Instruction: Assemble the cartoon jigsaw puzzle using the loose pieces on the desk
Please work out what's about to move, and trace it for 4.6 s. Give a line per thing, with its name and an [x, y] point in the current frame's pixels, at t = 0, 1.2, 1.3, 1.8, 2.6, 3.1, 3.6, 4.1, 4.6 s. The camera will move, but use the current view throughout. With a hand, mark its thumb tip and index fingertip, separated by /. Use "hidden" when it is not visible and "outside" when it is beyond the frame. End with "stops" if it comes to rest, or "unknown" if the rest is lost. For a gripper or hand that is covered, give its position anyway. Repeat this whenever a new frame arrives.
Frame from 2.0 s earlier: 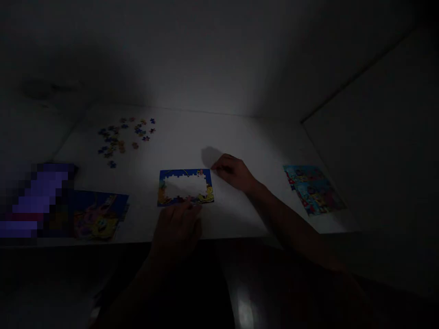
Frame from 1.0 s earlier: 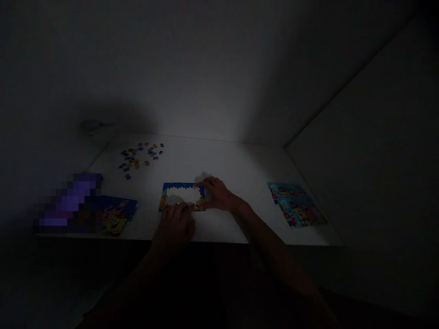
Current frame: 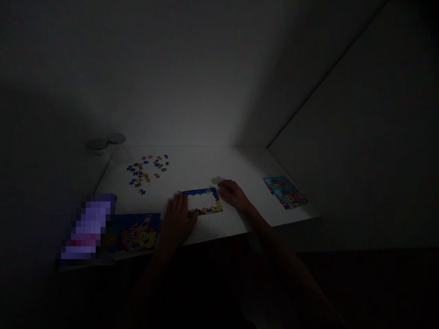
left hand: [197, 212]/[188, 196] [204, 203]/[197, 189] [204, 203]/[196, 190] [204, 204]/[196, 190] [206, 207]/[198, 190] [205, 207]/[196, 190] [198, 212]/[190, 195] [196, 213]/[188, 198] [194, 213]/[189, 198]
right hand: [219, 191]/[218, 186] [211, 213]/[207, 189] [211, 213]/[207, 189] [210, 211]/[206, 191] [210, 212]/[208, 189] [210, 211]/[208, 187] [219, 195]/[217, 182] [200, 172]/[200, 169] [203, 170]/[202, 170]

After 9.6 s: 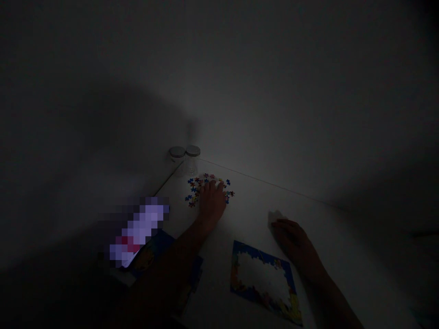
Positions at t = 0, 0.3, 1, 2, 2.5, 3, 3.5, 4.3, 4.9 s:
small yellow-orange jigsaw piece: hidden hidden hidden [257, 229] [261, 232] [256, 232] [263, 235] [269, 236] [268, 230]
left hand: [221, 193]/[222, 186] [200, 186]/[197, 184] [205, 188]/[206, 185] [257, 229]/[259, 226] [258, 233]/[263, 227] [249, 230]/[254, 231] [258, 249]/[258, 252] [269, 235]/[264, 240] [267, 234]/[264, 234]
right hand: [276, 232]/[273, 226] [277, 230]/[273, 226] [277, 229]/[272, 226] [270, 235]/[263, 231] [266, 239]/[259, 234] [258, 238]/[256, 237] [265, 237]/[264, 237] [272, 239]/[273, 239] [271, 242]/[269, 228]

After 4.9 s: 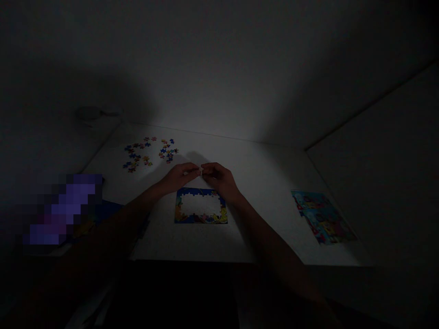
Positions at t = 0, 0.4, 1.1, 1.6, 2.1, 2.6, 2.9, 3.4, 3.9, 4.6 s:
small yellow-orange jigsaw piece: [202, 170] [203, 178] [214, 190] [220, 205] [218, 210] stops
left hand: [200, 173]/[201, 175] [202, 178]/[200, 182] [202, 194]/[206, 184] [203, 205]/[209, 184] [205, 216]/[211, 183] stops
right hand: [203, 178]/[202, 169] [205, 176]/[203, 174] [215, 190]/[213, 190] [221, 207]/[219, 207] [222, 210]/[219, 211] stops

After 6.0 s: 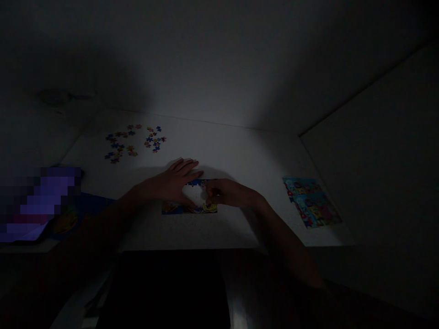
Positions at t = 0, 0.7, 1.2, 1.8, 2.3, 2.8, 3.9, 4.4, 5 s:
blue SpongeBob and Patrick picture card: [89, 215] [89, 215] [89, 215] [103, 212] [107, 209] stops
left hand: [193, 207]/[200, 175] [184, 157]/[189, 155] unknown
right hand: [209, 202]/[211, 201] [213, 176]/[214, 176] [211, 173]/[212, 175] [209, 173]/[211, 174] [213, 170]/[215, 171] [223, 161]/[224, 163] [239, 154]/[235, 158] [226, 159]/[226, 162] [182, 162]/[183, 165]

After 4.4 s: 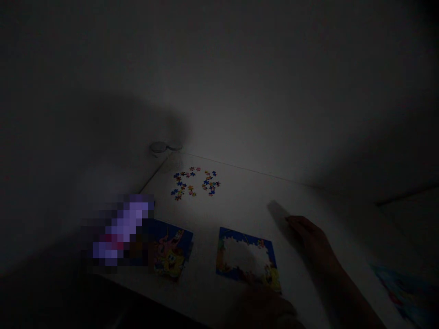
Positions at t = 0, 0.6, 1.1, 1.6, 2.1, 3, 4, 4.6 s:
small pink-orange jigsaw piece: hidden hidden hidden hidden hidden [194, 184] [251, 219] [269, 251]
left hand: outside/[295, 322] [247, 278]/[232, 240] [245, 275]/[230, 239] [240, 273]/[236, 249] [242, 276]/[237, 249] [241, 273]/[229, 238] [244, 277]/[232, 241] [248, 289]/[252, 273]
right hand: [288, 221]/[285, 222] [240, 213]/[238, 215] [208, 198]/[203, 195] [194, 179]/[187, 176] [192, 181]/[182, 182] [193, 185]/[193, 182] [250, 220]/[249, 218] [273, 259]/[269, 253]

